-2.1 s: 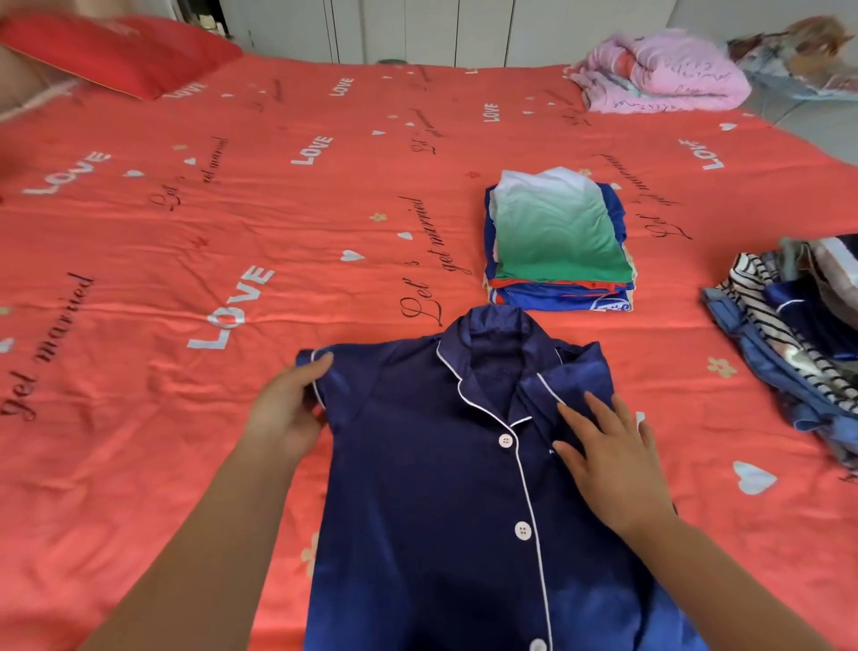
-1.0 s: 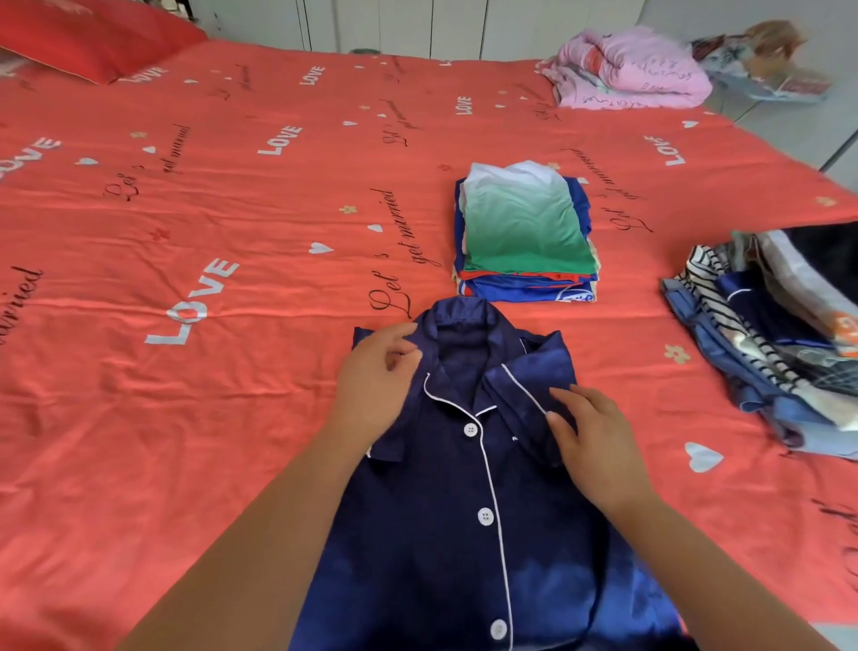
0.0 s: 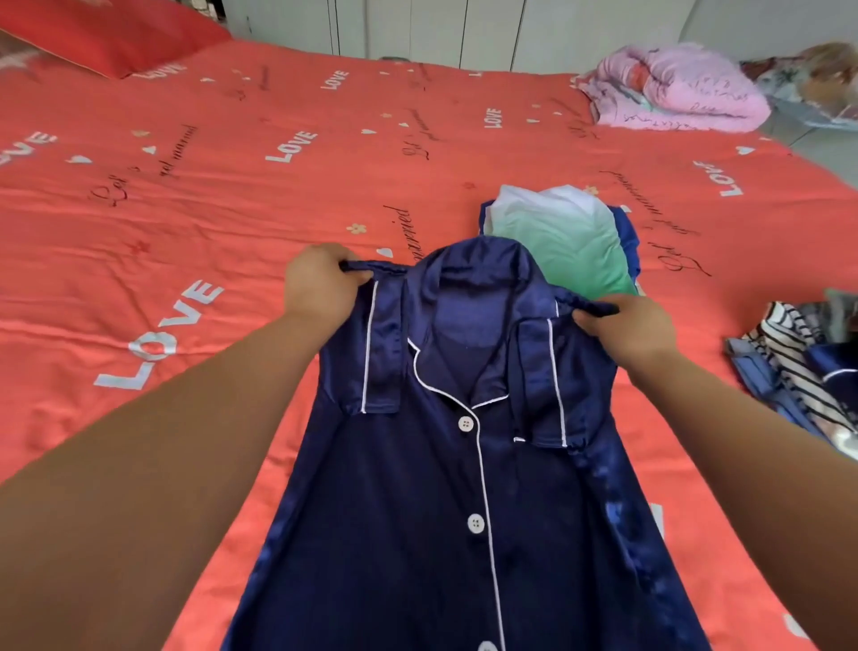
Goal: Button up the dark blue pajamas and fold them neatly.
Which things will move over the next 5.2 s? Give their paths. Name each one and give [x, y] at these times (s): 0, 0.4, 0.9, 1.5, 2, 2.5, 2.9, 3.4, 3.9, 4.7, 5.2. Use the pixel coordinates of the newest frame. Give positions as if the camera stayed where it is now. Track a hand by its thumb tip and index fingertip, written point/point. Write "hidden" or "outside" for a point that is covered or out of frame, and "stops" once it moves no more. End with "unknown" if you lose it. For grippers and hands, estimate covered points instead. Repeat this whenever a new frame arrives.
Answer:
dark blue pajama top: [466, 463] [477, 544] outside outside outside [468, 571] [468, 599] [464, 600] [440, 566] [353, 549] [336, 596]
left hand: [362, 269]/[355, 269] [338, 318]/[340, 311] outside outside/[270, 604] [309, 478]/[292, 503] [313, 470]/[249, 438] [263, 569]/[259, 514] [452, 636]/[436, 552] [710, 583]/[637, 478] [249, 520]/[230, 464] [243, 563]/[234, 484]
right hand: [577, 312]/[587, 323] [619, 364]/[620, 372] outside outside [648, 534]/[651, 556] [620, 506]/[642, 481] [671, 627]/[652, 573] [660, 644]/[705, 626] outside/[671, 613] outside outside

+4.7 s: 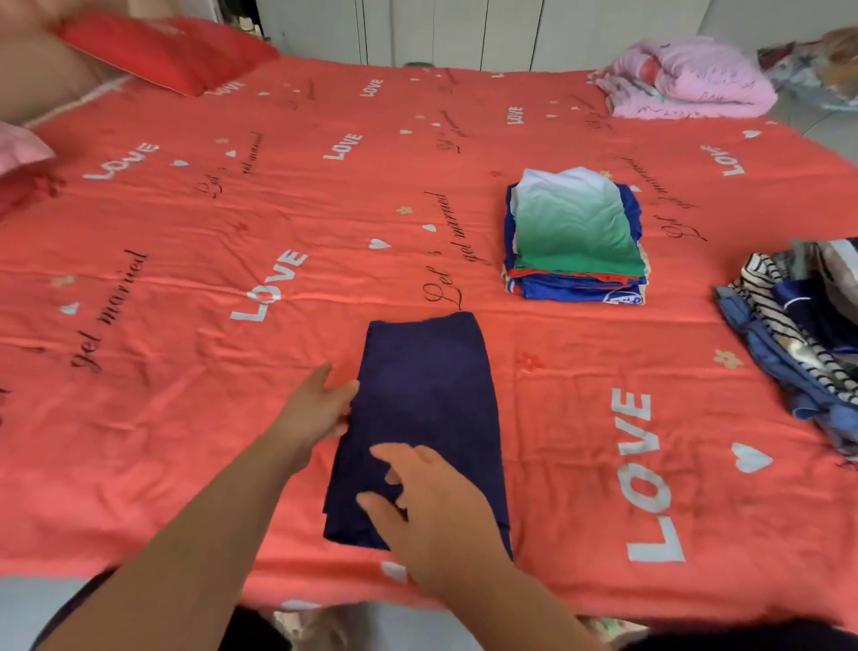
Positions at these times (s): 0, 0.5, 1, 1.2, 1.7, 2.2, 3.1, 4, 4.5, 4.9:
dark blue pajama top: [422, 416] [414, 434] [418, 430] [438, 429] [568, 296] [573, 235] [559, 234] stops
clothes stack with black garment: [802, 336] [802, 336] [802, 336] [802, 336] [802, 336] [802, 336] [802, 336] [802, 336] [836, 385] [789, 417]
left hand: [360, 382]/[339, 356] [354, 414]/[343, 369] [389, 412]/[372, 371] [411, 396]/[390, 352] [543, 256]/[517, 210] [570, 211]/[557, 179] [641, 187]/[628, 186] outside outside/[851, 214] outside/[765, 286]
right hand: [357, 484]/[364, 438] [456, 480]/[451, 449] [450, 428]/[459, 380] [479, 415]/[480, 363] [613, 288]/[621, 237] [587, 205]/[588, 195] [671, 252]/[674, 228] outside outside outside

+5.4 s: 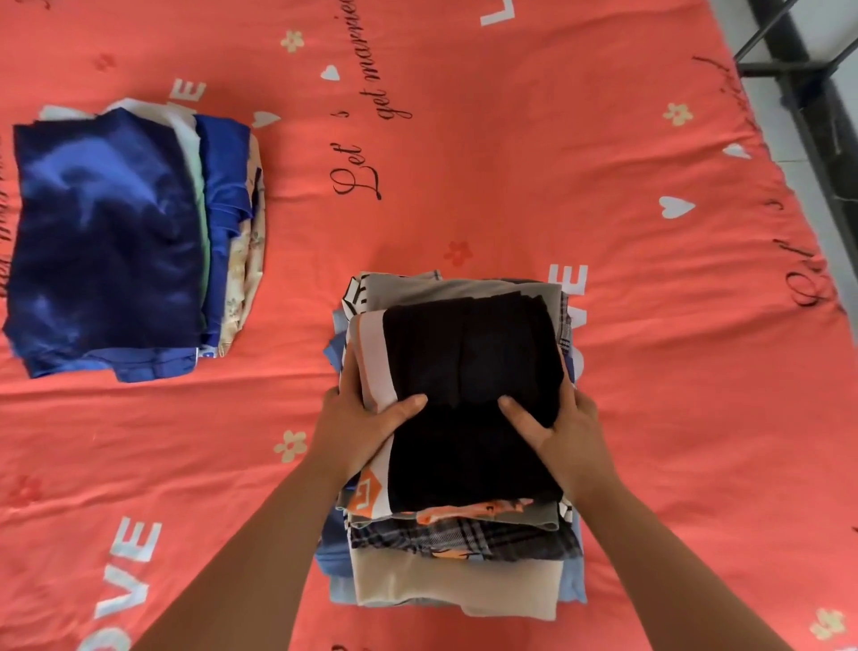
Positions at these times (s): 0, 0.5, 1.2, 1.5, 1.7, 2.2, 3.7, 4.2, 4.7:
dark blue pajama top: [107, 242] [107, 242] [107, 242] [107, 242] [107, 242] [107, 242] [107, 242] [134, 254] [166, 268]
clothes stack with green-white shirt: [223, 235] [223, 235] [223, 235] [223, 235] [223, 235] [223, 235] [223, 235] [215, 168] [245, 179]
clothes stack with black garment: [456, 430] [455, 429] [506, 423] [632, 361] [685, 314] [717, 308] outside stops
left hand: [426, 397]/[365, 338] [431, 405]/[373, 342] [498, 401]/[380, 286] [694, 310]/[535, 183] [739, 247]/[601, 165] [745, 225]/[726, 160] [268, 262]/[238, 190] [45, 227]/[19, 175] [124, 241]/[71, 177]
right hand: [504, 400]/[547, 349] [501, 404]/[538, 347] [587, 386]/[628, 317] [782, 300]/[818, 225] [820, 242]/[850, 177] [800, 193]/[786, 134] [354, 313]/[347, 236] [130, 225]/[147, 163] [153, 235]/[171, 173]

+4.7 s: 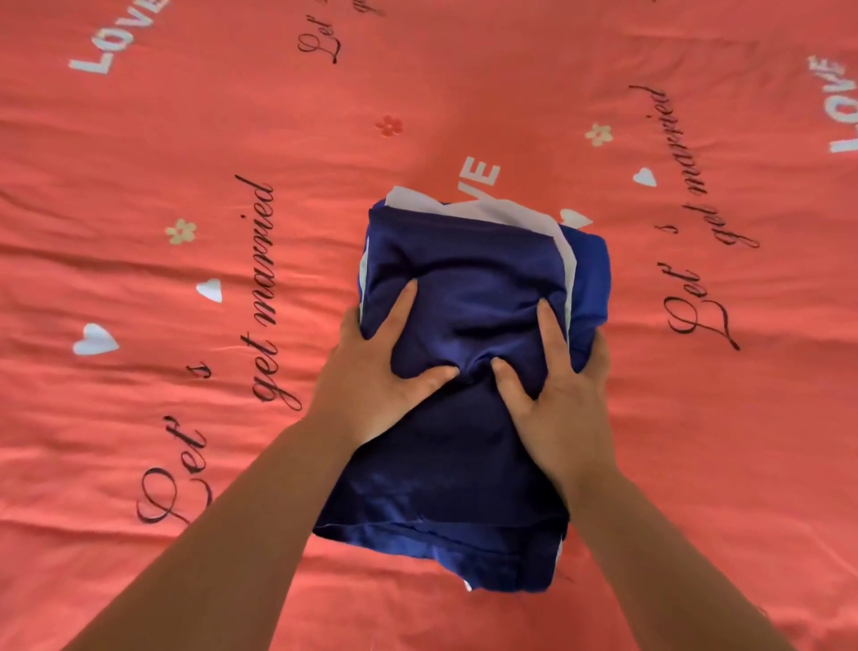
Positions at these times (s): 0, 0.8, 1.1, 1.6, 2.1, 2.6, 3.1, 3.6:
dark blue pajama top: [456, 389] [511, 424] outside hidden outside outside outside outside
clothes stack with green-white shirt: [579, 295] [657, 285] outside hidden outside outside outside outside
left hand: [460, 368]/[406, 271] [541, 413]/[452, 257] outside unknown
right hand: [492, 363]/[548, 293] [583, 389]/[640, 275] outside unknown

